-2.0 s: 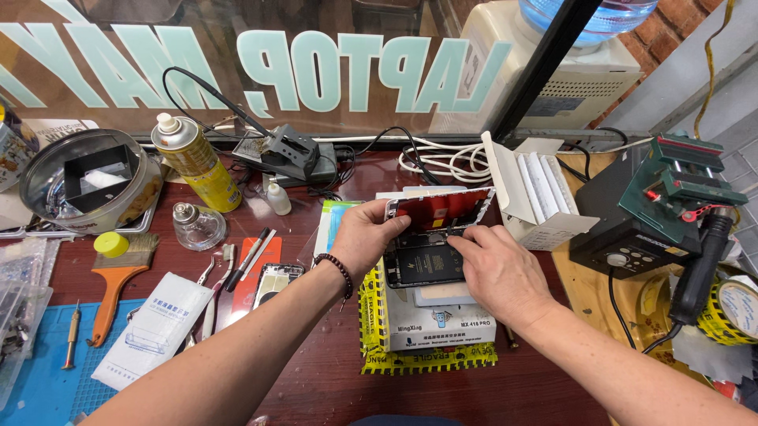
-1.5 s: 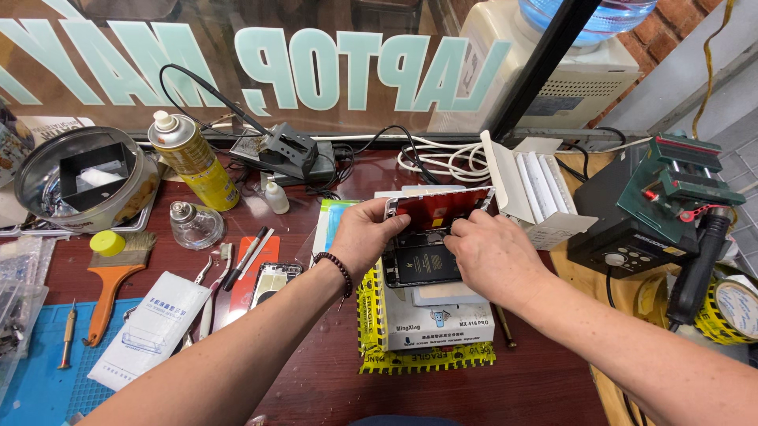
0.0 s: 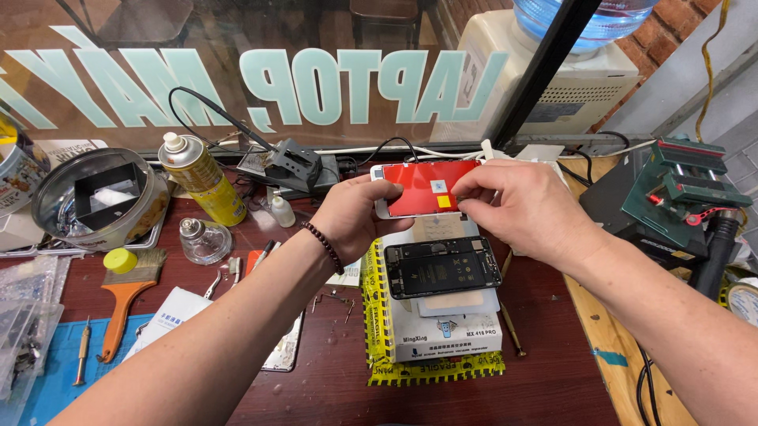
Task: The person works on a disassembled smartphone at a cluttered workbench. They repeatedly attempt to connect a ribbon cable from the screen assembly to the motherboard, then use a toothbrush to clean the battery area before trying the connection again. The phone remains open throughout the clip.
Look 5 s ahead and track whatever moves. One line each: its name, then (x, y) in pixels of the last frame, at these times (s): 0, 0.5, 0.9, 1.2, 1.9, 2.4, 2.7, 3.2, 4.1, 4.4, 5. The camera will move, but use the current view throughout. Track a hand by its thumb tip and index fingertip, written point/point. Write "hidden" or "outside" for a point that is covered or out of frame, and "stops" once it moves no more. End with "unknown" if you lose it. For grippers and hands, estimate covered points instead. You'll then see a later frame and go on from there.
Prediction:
white phone screen assembly with red backing: (426, 188) (427, 184) (404, 181) (362, 203) (419, 215) (422, 222) (422, 219) (397, 214) stops
open phone body with black battery: (442, 266) (442, 266) (442, 266) (442, 266) (451, 269) (458, 270) (461, 268) (410, 199) outside outside outside
pink and white toothbrush: (235, 271) (235, 271) (235, 271) (235, 271) (235, 271) (235, 271) (235, 271) (235, 271) (237, 285) (238, 288) (258, 293)
left hand: (396, 189)/(402, 182) (402, 181)/(409, 174) (374, 189)/(379, 181) (333, 213)/(336, 208) (386, 211)/(391, 204) (389, 221)/(392, 214) (389, 224)/(385, 214) (354, 248)/(364, 214) (73, 231)/(107, 226) (76, 224)/(110, 221) (127, 207)/(158, 208)
right hand: (465, 205)/(459, 194) (464, 200)/(462, 194) (483, 213)/(485, 200) (494, 237)/(488, 244) (483, 250)/(478, 249) (482, 251)/(475, 243) (488, 247)/(480, 239) (457, 191)/(453, 185) (238, 310)/(247, 295) (238, 302)/(254, 285) (251, 260)/(248, 274)

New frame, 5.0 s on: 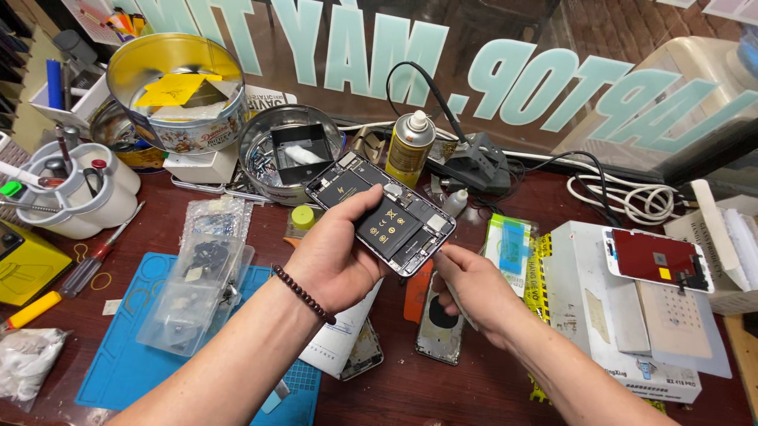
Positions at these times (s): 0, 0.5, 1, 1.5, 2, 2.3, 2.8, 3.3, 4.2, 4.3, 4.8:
open phone body with black battery: (380, 213) (385, 208) (360, 190) (362, 192) (360, 191) (363, 192) (354, 167) (361, 177) (349, 211) (342, 213) (352, 206)
pink and white toothbrush: (456, 296) (473, 257) (436, 128) (426, 126) (428, 154) (444, 169) (434, 175) (467, 157) (486, 249) (478, 208) (429, 124)
left hand: (375, 187)/(395, 193) (379, 184)/(394, 187) (363, 171)/(372, 170) (369, 184)/(379, 179) (352, 161)/(372, 164) (357, 160)/(374, 164) (351, 140)/(366, 143) (354, 149)/(368, 153) (339, 180)/(365, 187) (335, 181)/(357, 187) (345, 176)/(362, 180)
right hand: (438, 257)/(425, 268) (463, 224)/(446, 233) (434, 134)/(430, 105) (440, 140)/(423, 117) (441, 172)/(413, 136) (453, 187)/(428, 157) (443, 187)/(413, 156) (478, 175)/(449, 140) (470, 216)/(447, 219) (464, 214)/(453, 207) (433, 132)/(428, 104)

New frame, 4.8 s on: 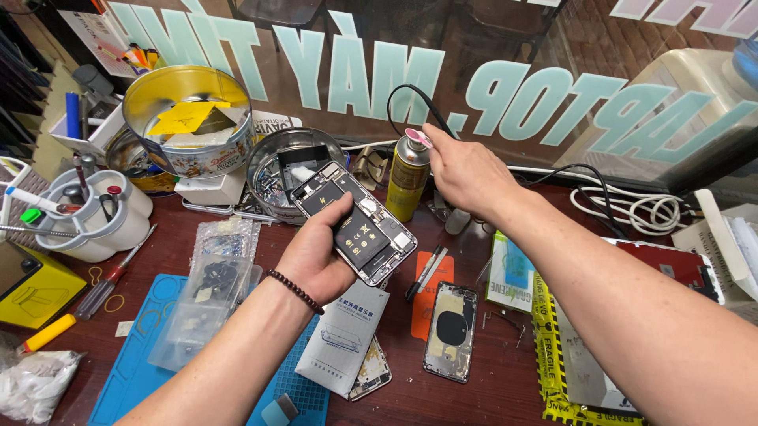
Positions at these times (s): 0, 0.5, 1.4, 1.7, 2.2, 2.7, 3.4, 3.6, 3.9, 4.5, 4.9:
white phone screen assembly with red backing: (666, 267) (666, 267) (666, 267) (666, 267) (666, 267) (666, 267) (666, 267) (666, 267) (666, 267) (651, 273) (668, 272)
open phone body with black battery: (354, 224) (354, 214) (369, 206) (367, 205) (370, 202) (351, 203) (408, 230) (468, 236) (566, 269) (636, 333) (610, 320)
pink and white toothbrush: (426, 144) (418, 142) (431, 209) (428, 205) (425, 203) (471, 191) (469, 303) stops
left hand: (347, 195)/(363, 199) (346, 186)/(364, 189) (363, 177)/(379, 180) (362, 176)/(377, 177) (367, 175)/(384, 177) (350, 175)/(360, 176) (393, 209)/(407, 209) (451, 216)/(461, 217) (526, 243)/(541, 250) (541, 261)/(591, 284) (516, 270)/(567, 285)
right hand: (432, 151)/(426, 124) (432, 153)/(425, 136) (440, 223)/(419, 198) (438, 216)/(413, 190) (424, 204)/(403, 170) (482, 207)/(466, 187) (488, 272)/(471, 263) (597, 268)/(591, 247) (683, 248)/(671, 236) (636, 254)/(630, 249) (653, 251)/(644, 247)

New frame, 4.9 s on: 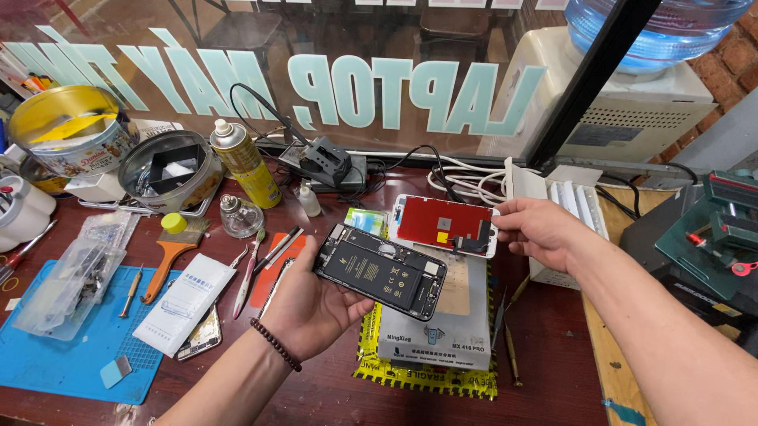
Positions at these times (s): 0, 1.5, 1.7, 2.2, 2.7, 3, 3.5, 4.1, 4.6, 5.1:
white phone screen assembly with red backing: (443, 226) (439, 210) (440, 213) (440, 216) (440, 213) stops
open phone body with black battery: (380, 271) (444, 266) stops
left hand: (313, 233)/(368, 246) (415, 204)/(420, 198) (417, 210)/(422, 204) stops
right hand: (496, 219)/(492, 216) (518, 211)/(518, 201) (506, 242)/(502, 234) (485, 260)/(478, 248) (486, 262)/(469, 247) (486, 261)/(469, 246) (483, 265)/(465, 250) (481, 268)/(465, 248) (481, 262)/(467, 252) (476, 266)/(464, 251)

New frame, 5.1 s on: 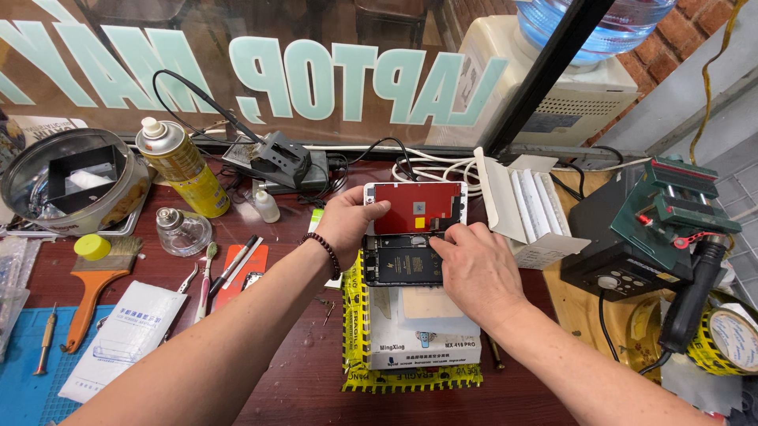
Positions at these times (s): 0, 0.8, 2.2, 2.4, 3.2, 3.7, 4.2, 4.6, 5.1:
white phone screen assembly with red backing: (415, 208) (415, 208) (414, 207) (413, 207) (414, 208) (406, 196) (401, 202) (391, 207) (401, 219)
left hand: (388, 203)/(390, 195) (386, 204)/(389, 197) (385, 202)/(388, 195) (384, 202)/(387, 195) (386, 203)/(389, 195) (373, 194)/(379, 187) (367, 201)/(372, 193) (357, 203)/(362, 198) (365, 217)/(374, 206)
right hand: (447, 257)/(434, 243) (444, 250)/(433, 245) (449, 254)/(435, 243) (449, 252)/(436, 243) (448, 252)/(436, 243) (472, 235)/(464, 222) (462, 244)/(462, 227) (456, 244)/(449, 236) (465, 239)/(464, 231)

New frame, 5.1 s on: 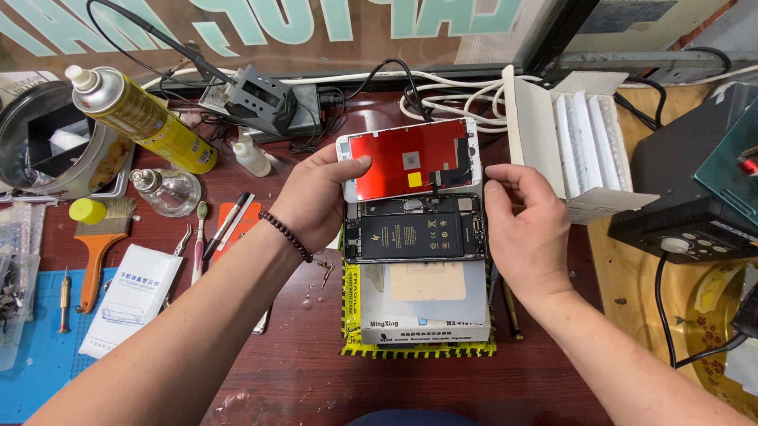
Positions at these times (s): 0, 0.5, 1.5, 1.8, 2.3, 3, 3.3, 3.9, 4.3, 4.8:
white phone screen assembly with red backing: (409, 160) (411, 155) (411, 130) (391, 115) (398, 104) (414, 125) (421, 140) (420, 144) (420, 151) (422, 151)
left hand: (362, 160)/(374, 145) (370, 153)/(376, 140) (365, 132)/(371, 123) (362, 103)/(369, 104) (366, 101)/(384, 98) (381, 118)/(394, 109) (383, 137)/(387, 126) (383, 143)/(384, 132) (383, 149)/(382, 141) (387, 149)/(385, 140)
right hand: (490, 184)/(490, 173) (463, 206)/(452, 193) (470, 189)/(470, 150) (439, 137)/(443, 105) (464, 102)/(457, 97) (476, 117)/(469, 101) (521, 151)/(513, 139) (500, 182)/(495, 168) (492, 192)/(486, 181) (474, 207)/(458, 190)

